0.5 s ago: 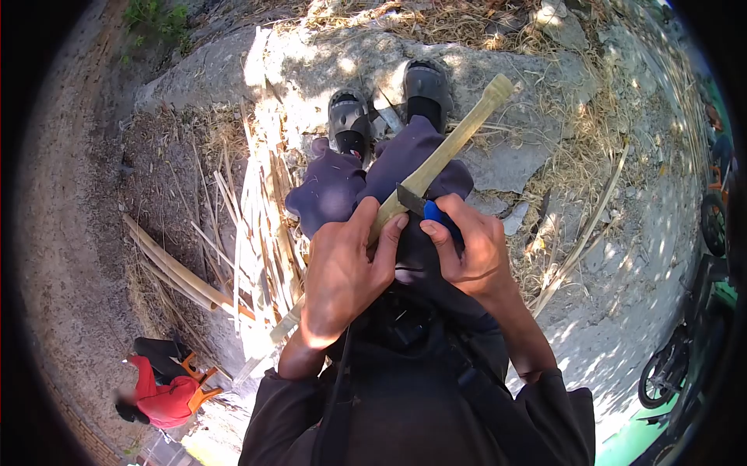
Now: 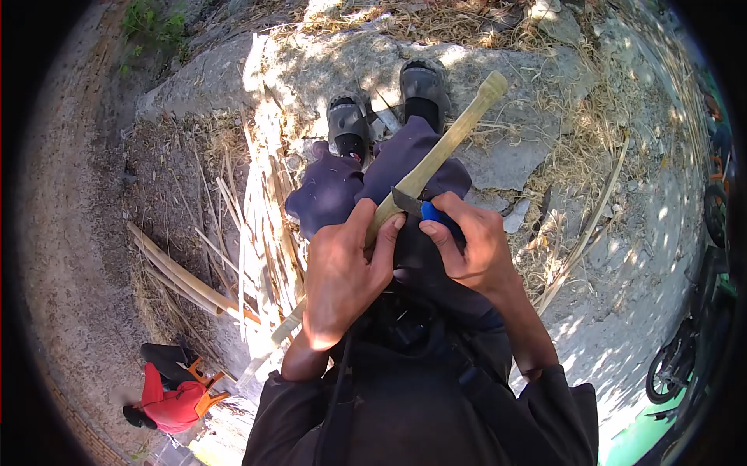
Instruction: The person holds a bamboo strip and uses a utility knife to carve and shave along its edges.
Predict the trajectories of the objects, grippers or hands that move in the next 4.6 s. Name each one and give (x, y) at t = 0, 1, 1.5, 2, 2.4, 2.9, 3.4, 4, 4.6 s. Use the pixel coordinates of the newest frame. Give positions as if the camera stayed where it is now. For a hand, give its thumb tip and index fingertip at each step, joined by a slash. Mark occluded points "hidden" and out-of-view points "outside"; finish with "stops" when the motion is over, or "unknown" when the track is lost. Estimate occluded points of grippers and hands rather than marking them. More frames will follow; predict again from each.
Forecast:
long flat bamboo strip: (385, 214) (382, 217) (381, 219) (372, 222) (373, 222) (378, 223) (379, 221) (358, 220) (358, 138)
blue utility knife: (431, 212) (431, 212) (433, 204) (451, 207) (438, 208) (437, 213) (442, 216) (493, 222) (490, 239)
left hand: (398, 219)/(371, 234) (398, 216)/(372, 228) (398, 215)/(374, 228) (393, 219)/(368, 237) (394, 218)/(369, 236) (396, 219)/(373, 236) (396, 218)/(371, 232) (394, 214)/(356, 228) (388, 203)/(372, 180)
right hand: (424, 224)/(434, 210) (424, 223)/(434, 210) (429, 213)/(435, 208) (451, 216)/(445, 207) (442, 215)/(439, 203) (437, 230)/(440, 205) (442, 231)/(442, 200) (483, 229)/(482, 199) (448, 250)/(459, 237)

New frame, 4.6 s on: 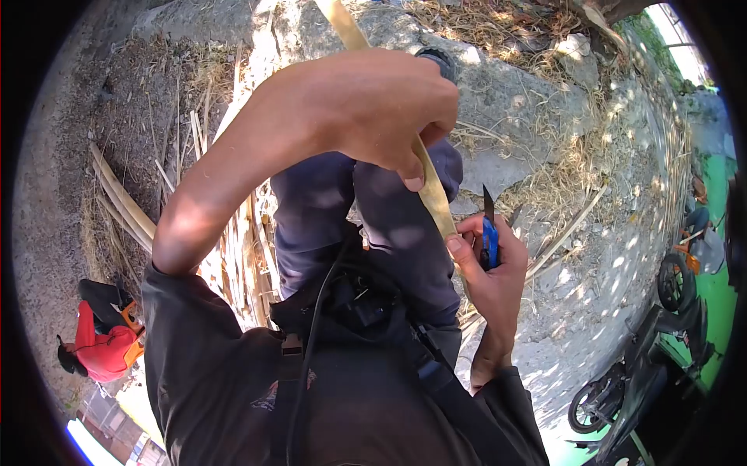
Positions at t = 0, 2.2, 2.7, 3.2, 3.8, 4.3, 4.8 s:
long flat bamboo strip: (391, 99) hidden (290, 94) (281, 115) stops
blue utility knife: (490, 239) hidden (458, 235) stops

